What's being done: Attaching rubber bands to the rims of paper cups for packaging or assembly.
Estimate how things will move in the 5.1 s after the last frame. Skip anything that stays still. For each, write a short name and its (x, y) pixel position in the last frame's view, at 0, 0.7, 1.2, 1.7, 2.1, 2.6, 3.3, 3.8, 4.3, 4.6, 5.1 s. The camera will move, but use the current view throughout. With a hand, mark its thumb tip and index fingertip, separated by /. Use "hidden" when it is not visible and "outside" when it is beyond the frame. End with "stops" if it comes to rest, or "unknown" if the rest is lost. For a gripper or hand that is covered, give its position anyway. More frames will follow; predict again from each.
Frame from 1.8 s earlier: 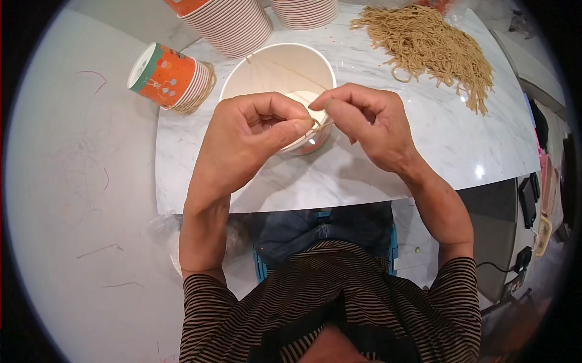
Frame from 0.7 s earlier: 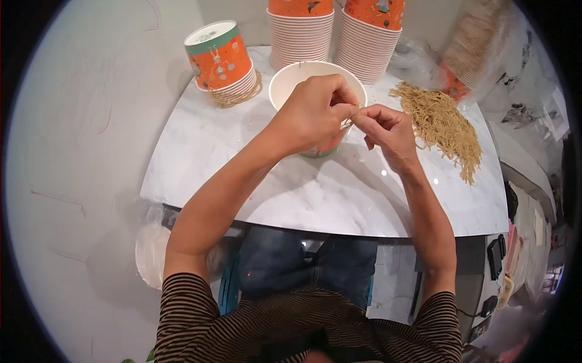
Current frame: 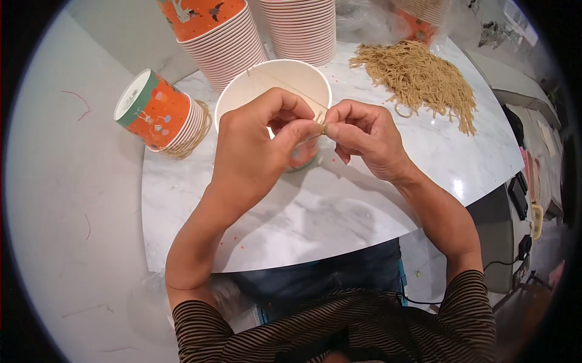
tan string: (320, 105) (321, 108) (323, 106) (324, 108) (323, 105) (323, 105) (326, 105) (331, 106) (336, 107) (337, 106) (335, 101)
left hand: (310, 126)/(304, 121) (306, 135)/(307, 128) (302, 126)/(305, 120) (302, 129)/(297, 100) (305, 134)/(302, 99) (306, 128)/(296, 95) (307, 135)/(301, 103) (298, 133)/(302, 103) (294, 134)/(304, 105) (292, 136)/(303, 108) (296, 138)/(305, 116)
right hand: (328, 127)/(323, 130) (323, 132)/(318, 131) (324, 134)/(322, 128) (327, 128)/(323, 124) (326, 127)/(321, 125) (325, 132)/(320, 123) (327, 124)/(323, 124) (333, 129)/(330, 128) (336, 135)/(331, 132) (337, 135)/(333, 132) (338, 124)/(336, 126)

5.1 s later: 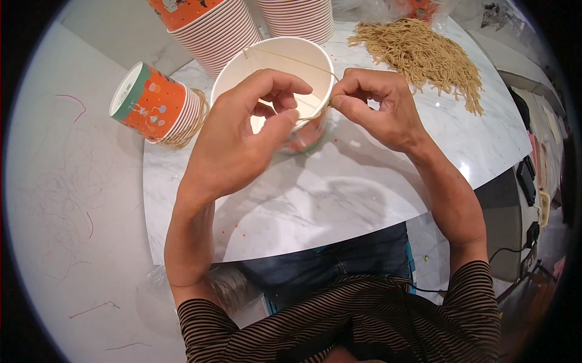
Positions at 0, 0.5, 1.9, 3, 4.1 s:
orange paper cup: (276, 89) (281, 83) (287, 80) (277, 86) (325, 82)
tan string: (334, 77) (336, 77) (338, 75) (337, 76) (386, 66)
left hand: (294, 118)/(302, 94) (295, 112)/(296, 105) (300, 110)/(299, 105) (326, 122)/(325, 113) (321, 124)/(335, 113)
right hand: (338, 102)/(337, 105) (346, 85)/(334, 105) (336, 98)/(337, 103) (345, 110)/(346, 105) (386, 94)/(386, 94)

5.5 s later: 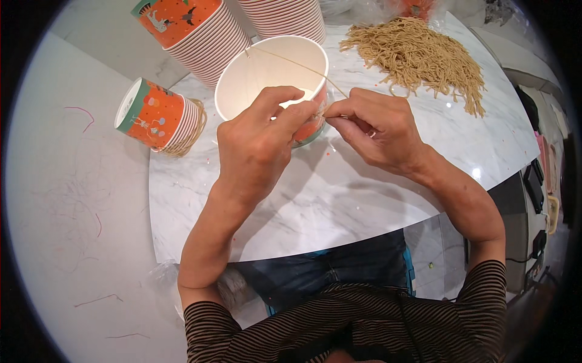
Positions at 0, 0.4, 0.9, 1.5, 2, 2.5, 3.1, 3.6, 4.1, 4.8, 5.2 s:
orange paper cup: (276, 86) (278, 86) (275, 89) (270, 88) (297, 107) (277, 131) (153, 62) (138, 84) (152, 94) (161, 98) (158, 104)
tan string: (336, 88) (341, 86) (334, 80) (334, 81) (324, 95) hidden hidden (158, 99) (170, 104) (179, 113) (174, 118)
short stack of strung paper cups: (168, 120) (168, 120) (168, 120) (168, 120) (168, 120) (168, 120) (168, 120) (181, 122) (185, 129) (185, 136) (189, 133)
left hand: (298, 119)/(311, 103) (302, 123)/(311, 117) (293, 118)/(300, 99) (288, 124)/(297, 117) (264, 119)/(263, 106) (212, 119)/(210, 105) (129, 142)/(124, 135) (153, 134)/(159, 130) (158, 138)/(153, 133) (153, 137)/(149, 133) (158, 134)/(156, 131)
right hand: (340, 123)/(331, 115) (345, 117)/(339, 113) (343, 121)/(339, 118) (347, 118)/(344, 113) (351, 96)/(351, 89) (343, 124)/(329, 100) outside (129, 40)/(137, 46) (143, 52)/(155, 56) (151, 57)/(166, 61) (150, 64)/(161, 71)

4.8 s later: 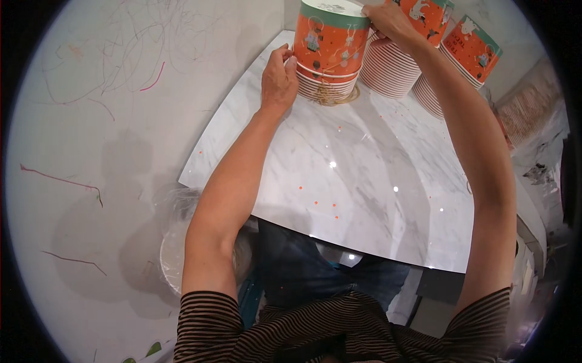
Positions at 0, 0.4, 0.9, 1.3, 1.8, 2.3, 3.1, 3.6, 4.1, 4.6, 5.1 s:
orange paper cup: (332, 38) (338, 42) (339, 38) (337, 41) (298, 32) (319, 29) stops
short stack of strung paper cups: (327, 87) (331, 88) (333, 87) (329, 88) (297, 75) (327, 74) (318, 70) stops
orange paper cup: (472, 49) (472, 49) (472, 49) (472, 49) (472, 49) (472, 49) (471, 62) (470, 48) (492, 94) (434, 150) (432, 146)
left hand: (294, 57)/(288, 50) (300, 59)/(294, 54) (300, 60)/(295, 51) (301, 55)/(294, 55) (288, 54)/(266, 56) (337, 73)/(331, 63) (463, 91)/(470, 80) (455, 88)/(461, 78) (498, 134)/(514, 109) (422, 170)/(445, 168) (449, 239)/(462, 234)
right hand: (367, 8)/(370, 23) (376, 17)/(370, 28) (383, 58)/(376, 70) (367, 70)/(354, 76) (340, 74)/(338, 67) (460, 80)/(466, 69) (491, 41)/(489, 44) (498, 24)/(496, 25) (542, 134)/(539, 128) (448, 200)/(442, 203) (491, 174)/(490, 170)

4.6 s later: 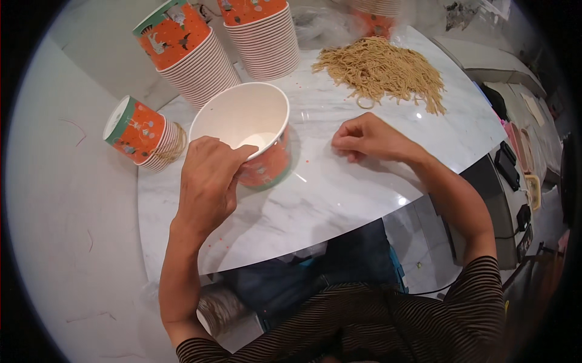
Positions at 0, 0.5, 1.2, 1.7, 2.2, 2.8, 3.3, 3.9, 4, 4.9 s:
tan string: hidden hidden hidden (356, 61) (384, 37) (316, 185) (327, 186) (339, 187) (338, 187) (353, 222)
left hand: (240, 166)/(249, 148) (338, 192)/(343, 179) (363, 63)/(356, 56) (352, 54)/(348, 57) (375, 21)/(375, 27) (341, 124)/(334, 133) (356, 173)/(355, 176) (353, 214)/(349, 214) (353, 218)/(349, 217) (341, 185)/(334, 168)
right hand: (335, 142)/(336, 148) (385, 64)/(381, 61) (372, 73)/(371, 70) (370, 66)/(372, 60) (365, 74)/(363, 67) (357, 71)/(347, 72) (344, 130)/(337, 178) (332, 131)/(333, 136) (347, 128)/(349, 131) (358, 169)/(356, 164)

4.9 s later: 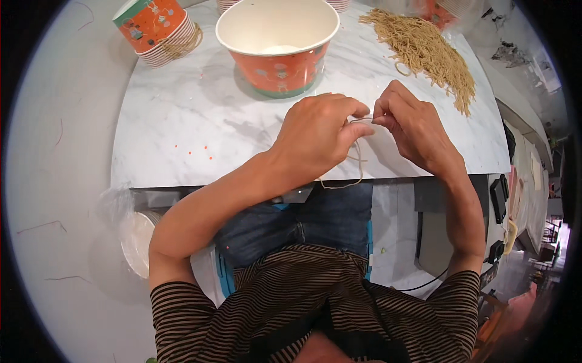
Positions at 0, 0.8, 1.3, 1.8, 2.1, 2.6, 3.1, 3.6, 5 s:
tan string: (360, 172) (357, 177) (358, 176) (358, 171) (351, 173) (342, 140) stops
left hand: (364, 128)/(362, 108) (336, 132)/(337, 124) (330, 137)/(332, 121) (342, 131)/(339, 129) (337, 131)/(334, 127) (293, 69)/(297, 34) (294, 71)/(300, 41) (296, 73)/(305, 41) (311, 51)/(310, 54)
right hand: (381, 122)/(383, 114) (356, 138)/(372, 137) (358, 132)/(364, 133) (358, 130)/(361, 128) (351, 125)/(341, 120) (339, 55)/(334, 59) (333, 74)/(334, 75) (330, 73)/(331, 74) (325, 71)/(325, 70)

